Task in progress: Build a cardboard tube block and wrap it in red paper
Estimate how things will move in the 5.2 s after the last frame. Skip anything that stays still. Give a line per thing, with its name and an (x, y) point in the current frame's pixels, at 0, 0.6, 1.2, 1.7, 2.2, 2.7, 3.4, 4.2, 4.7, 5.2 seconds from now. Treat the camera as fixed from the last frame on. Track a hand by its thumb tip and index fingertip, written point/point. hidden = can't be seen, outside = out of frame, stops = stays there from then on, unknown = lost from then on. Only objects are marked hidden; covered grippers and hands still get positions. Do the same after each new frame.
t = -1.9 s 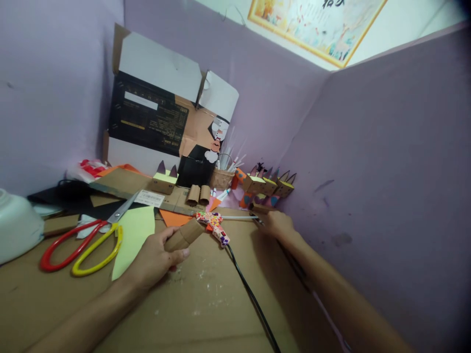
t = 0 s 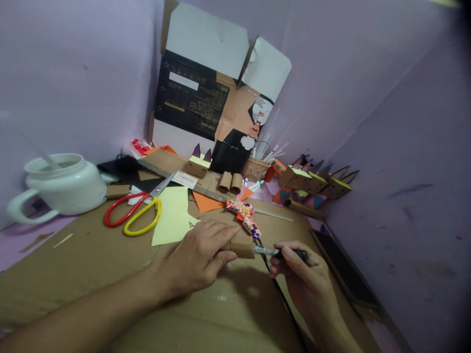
brown cardboard tube: (235, 248) (237, 252) (237, 256) (225, 228) (224, 229) (241, 249) (248, 241) (247, 250) (247, 247) (242, 249)
black marker pen: (278, 253) (280, 255) (278, 255) (287, 220) (290, 222) (306, 226) stops
left hand: (232, 254)/(244, 232) (235, 261)/(243, 245) (235, 261)/(244, 252) (226, 215)/(230, 227) (226, 215)/(229, 221) (245, 263)/(239, 237) (237, 238)/(229, 236) (243, 252)/(241, 266) (242, 249)/(231, 269) (239, 242)/(235, 257)
right hand: (284, 251)/(278, 248) (284, 250)/(280, 251) (284, 250)/(280, 250) (305, 220)/(297, 223) (290, 232)/(287, 219) (260, 255)/(256, 249) (254, 248)/(246, 241) (249, 256)/(243, 253) (256, 250)/(245, 246) (247, 256)/(238, 253)

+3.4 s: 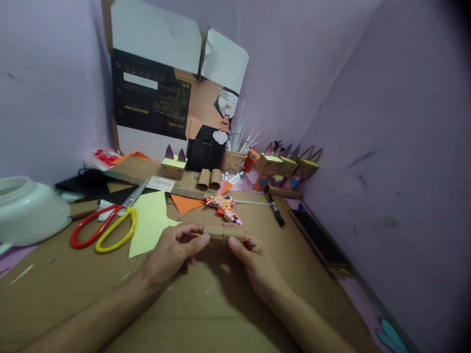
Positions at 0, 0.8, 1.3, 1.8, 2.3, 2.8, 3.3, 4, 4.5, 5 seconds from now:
brown cardboard tube: (223, 234) (222, 242) (221, 239) (218, 243) (218, 243) (218, 245) (223, 237) (219, 240) (219, 241) (225, 238)
left hand: (211, 233)/(207, 233) (218, 245)/(218, 259) (216, 242)/(209, 264) (213, 237)/(213, 252) (213, 238)/(214, 255) (212, 237)/(213, 256) (219, 245)/(224, 251) (215, 240)/(214, 249) (216, 244)/(221, 244) (220, 250)/(227, 242)
right hand: (229, 239)/(222, 234) (223, 248)/(219, 246) (229, 241)/(220, 239) (222, 248)/(215, 247) (222, 250)/(213, 248) (221, 250)/(212, 247) (232, 241)/(223, 233) (227, 245)/(220, 243) (226, 247)/(220, 252) (233, 240)/(223, 235)

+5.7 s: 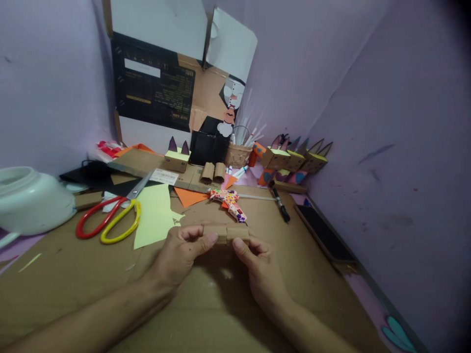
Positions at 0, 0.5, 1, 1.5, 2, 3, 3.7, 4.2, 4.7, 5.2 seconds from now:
brown cardboard tube: (226, 233) (225, 235) (227, 230) (229, 232) (225, 236) (229, 233) (227, 237) (221, 230) (234, 229) (221, 226)
left hand: (222, 235)/(225, 237) (222, 239)/(224, 237) (221, 239)/(224, 244) (222, 234)/(228, 235) (224, 239)/(228, 237) (225, 235)/(230, 235) (221, 234)/(231, 235) (214, 218)/(219, 222) (219, 226)/(216, 241) (229, 244)/(227, 228)
right hand: (231, 239)/(225, 249) (230, 242)/(223, 250) (235, 238)/(227, 229) (235, 238)/(227, 235) (229, 243)/(222, 241) (234, 237)/(227, 234) (231, 246)/(223, 243) (230, 243)/(243, 227) (236, 235)/(248, 211) (247, 221)/(239, 211)

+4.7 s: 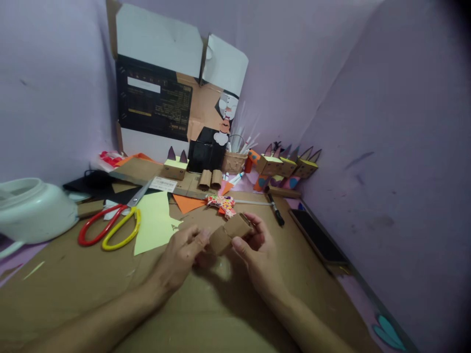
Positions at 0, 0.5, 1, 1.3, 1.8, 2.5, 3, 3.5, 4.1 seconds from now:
brown cardboard tube: (230, 233) (217, 231) (216, 237) (219, 243) (220, 240) (221, 243) (221, 242) stops
left hand: (215, 231)/(213, 245) (225, 247)/(223, 233) (222, 250)/(218, 231) (217, 239)/(215, 225) (221, 242)/(212, 252) (219, 248)/(214, 257) (220, 249)/(217, 255) (221, 249)/(216, 254) (223, 238)/(217, 244)
right hand: (231, 239)/(242, 216) (241, 225)/(234, 216) (238, 233)/(238, 214) (226, 248)/(230, 215) (223, 248)/(227, 228) (224, 252)/(230, 235) (224, 252)/(232, 235) (223, 252)/(232, 235) (222, 248)/(228, 222)

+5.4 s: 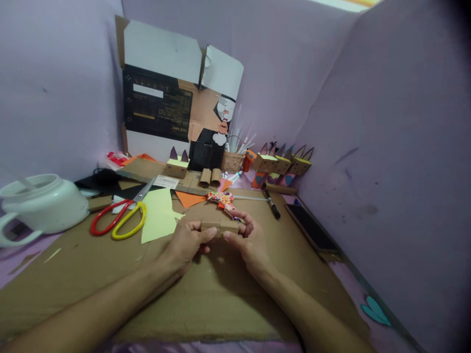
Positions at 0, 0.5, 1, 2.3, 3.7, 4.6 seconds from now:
brown cardboard tube: (220, 227) (216, 223) (222, 220) (220, 228) (227, 219) (231, 226)
left hand: (221, 230)/(217, 233) (218, 217)/(213, 225) (219, 218)/(216, 231) (222, 234)/(221, 227) (198, 205)/(204, 216) (199, 207)/(186, 224)
right hand: (222, 234)/(230, 214) (218, 234)/(225, 208) (224, 226)/(232, 207) (224, 234)/(227, 211) (237, 214)/(240, 209) (240, 222)/(240, 211)

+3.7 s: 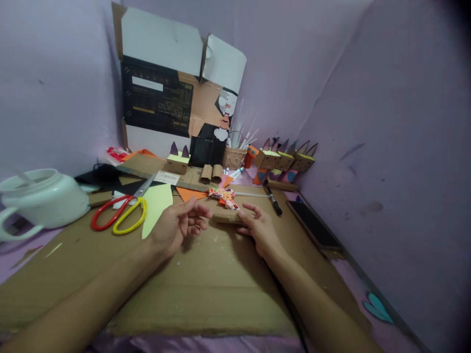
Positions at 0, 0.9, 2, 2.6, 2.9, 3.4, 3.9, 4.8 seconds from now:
brown cardboard tube: (228, 216) (232, 222) (213, 213) (203, 204) (200, 201) stops
floral-patterned hot glue gun: (224, 197) (224, 197) (224, 197) (224, 197) (225, 193) (245, 170) (230, 202) (223, 208)
left hand: (199, 200)/(205, 212) (200, 203)/(186, 220) (214, 222)/(210, 206) (205, 214)/(201, 200) (200, 212)/(197, 197) (198, 210)/(194, 196) (193, 210)/(192, 192) (189, 213)/(197, 194)
right hand: (238, 211)/(241, 205) (241, 218)/(241, 207) (269, 200)/(276, 197) (245, 194)/(250, 198) (227, 203)/(230, 203) (254, 190)/(252, 199) (234, 225)/(233, 221) (230, 231)/(226, 226)

